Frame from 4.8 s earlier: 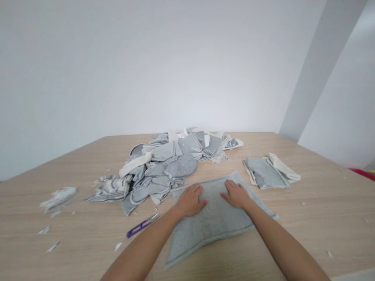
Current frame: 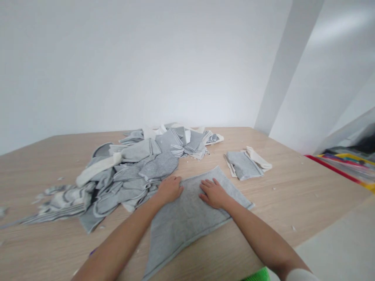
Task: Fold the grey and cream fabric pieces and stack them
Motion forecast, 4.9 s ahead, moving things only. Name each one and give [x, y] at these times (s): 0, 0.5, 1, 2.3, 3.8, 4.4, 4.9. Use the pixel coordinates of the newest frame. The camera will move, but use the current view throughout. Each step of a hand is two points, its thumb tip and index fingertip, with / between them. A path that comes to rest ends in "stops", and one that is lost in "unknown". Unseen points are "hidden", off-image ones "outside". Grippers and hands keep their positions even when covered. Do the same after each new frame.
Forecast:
grey fabric piece: [191, 212] [191, 213] [181, 193] [194, 173] [180, 181] [170, 184] [171, 184]
left hand: [184, 187]/[183, 181] [184, 177]/[184, 182] [166, 164]/[166, 163] [158, 168]/[160, 167] [146, 159]/[147, 149] [154, 161]/[153, 151] [149, 158]/[154, 157]
right hand: [201, 196]/[199, 187] [198, 194]/[202, 197] [195, 192]/[199, 208] [230, 162]/[227, 160] [224, 151]/[220, 146] [207, 157]/[201, 153] [208, 152]/[205, 151]

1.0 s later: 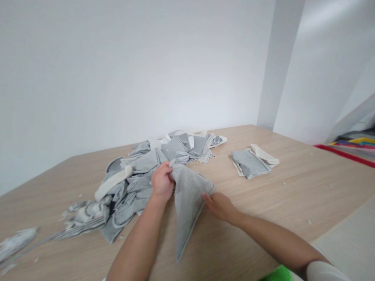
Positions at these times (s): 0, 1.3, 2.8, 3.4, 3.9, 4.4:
grey fabric piece: [189, 195] [196, 175] [184, 183] [176, 187] [177, 187] [169, 183]
left hand: [172, 170]/[173, 169] [166, 175]/[167, 174] [154, 168]/[154, 159] [161, 169]/[159, 160] [156, 166]/[161, 165] [134, 167]/[145, 161]
right hand: [203, 195]/[209, 210] [233, 162]/[230, 160] [225, 152]/[221, 148] [210, 159]/[204, 156] [210, 154]/[207, 154] [216, 149]/[211, 150]

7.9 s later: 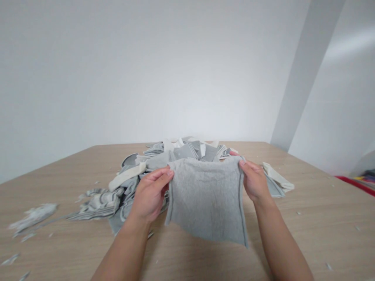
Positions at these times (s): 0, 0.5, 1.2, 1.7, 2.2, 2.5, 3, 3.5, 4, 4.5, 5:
grey fabric piece: [206, 197] [203, 186] [200, 200] [198, 186] [200, 189] [200, 185] [204, 191] [202, 181] [203, 188] stops
left hand: [175, 173]/[174, 176] [159, 173]/[164, 170] [153, 168]/[155, 158] [163, 167]/[164, 166] [166, 165]/[168, 168] [163, 163]/[164, 165] [161, 167]/[163, 172] [160, 176]/[162, 170] [169, 179]/[168, 180] [166, 174]/[173, 172] [160, 167]/[169, 164]
right hand: [241, 162]/[234, 157] [252, 158]/[248, 158] [239, 163]/[236, 164] [233, 165]/[232, 171] [234, 162]/[233, 169] [240, 161]/[236, 163] [242, 164]/[238, 164] [247, 166]/[245, 164] [249, 162]/[244, 159] [244, 165]/[240, 162] [241, 161]/[238, 166]

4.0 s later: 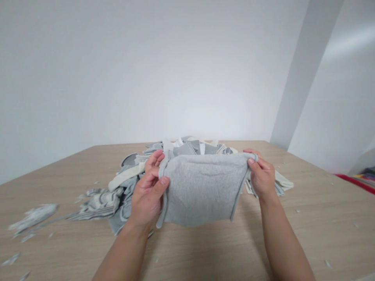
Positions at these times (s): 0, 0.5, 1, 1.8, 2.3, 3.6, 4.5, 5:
grey fabric piece: [203, 187] [205, 191] [204, 189] [205, 187] [202, 188] [196, 185] [213, 182] [219, 202]
left hand: [169, 178]/[168, 179] [166, 173]/[173, 171] [160, 167]/[169, 163] [178, 171]/[177, 181] [168, 173]/[173, 176] unknown
right hand: [249, 161]/[244, 158] [244, 164]/[240, 161] [240, 160]/[238, 165] [235, 165]/[242, 176] [238, 161]/[237, 169] [247, 165]/[242, 170] [239, 163]/[235, 162] [237, 174]/[237, 178]

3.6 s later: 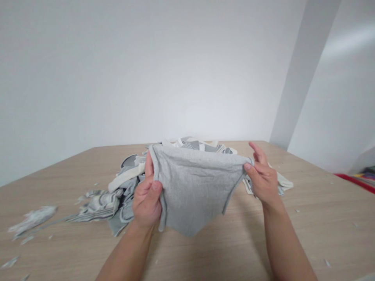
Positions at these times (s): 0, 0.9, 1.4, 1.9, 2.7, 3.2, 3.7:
grey fabric piece: [196, 186] [213, 183] [219, 202] [219, 210] [219, 204] [222, 200] [221, 201]
right hand: [246, 165]/[241, 170] [238, 163]/[235, 162] [236, 174]/[237, 178] [233, 208]/[230, 205] [242, 199]/[241, 200] [245, 195]/[242, 194] [238, 184]/[240, 189]

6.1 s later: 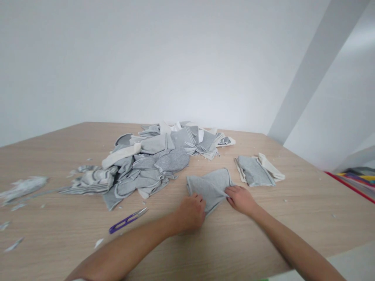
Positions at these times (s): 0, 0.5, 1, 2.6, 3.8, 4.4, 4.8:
grey fabric piece: [211, 188] [215, 187] [218, 188] [218, 167] [204, 177] [202, 157] [199, 178]
left hand: [204, 213]/[203, 209] [205, 197]/[205, 196] [205, 202]/[202, 180] [169, 154]/[168, 144] [170, 148]/[170, 149] [154, 143]/[156, 146] [169, 150]/[168, 153]
right hand: [227, 199]/[225, 194] [210, 195]/[207, 190] [222, 158]/[219, 159] [265, 144]/[262, 145] [229, 149]/[229, 149] [242, 143]/[242, 143] [230, 150]/[229, 152]

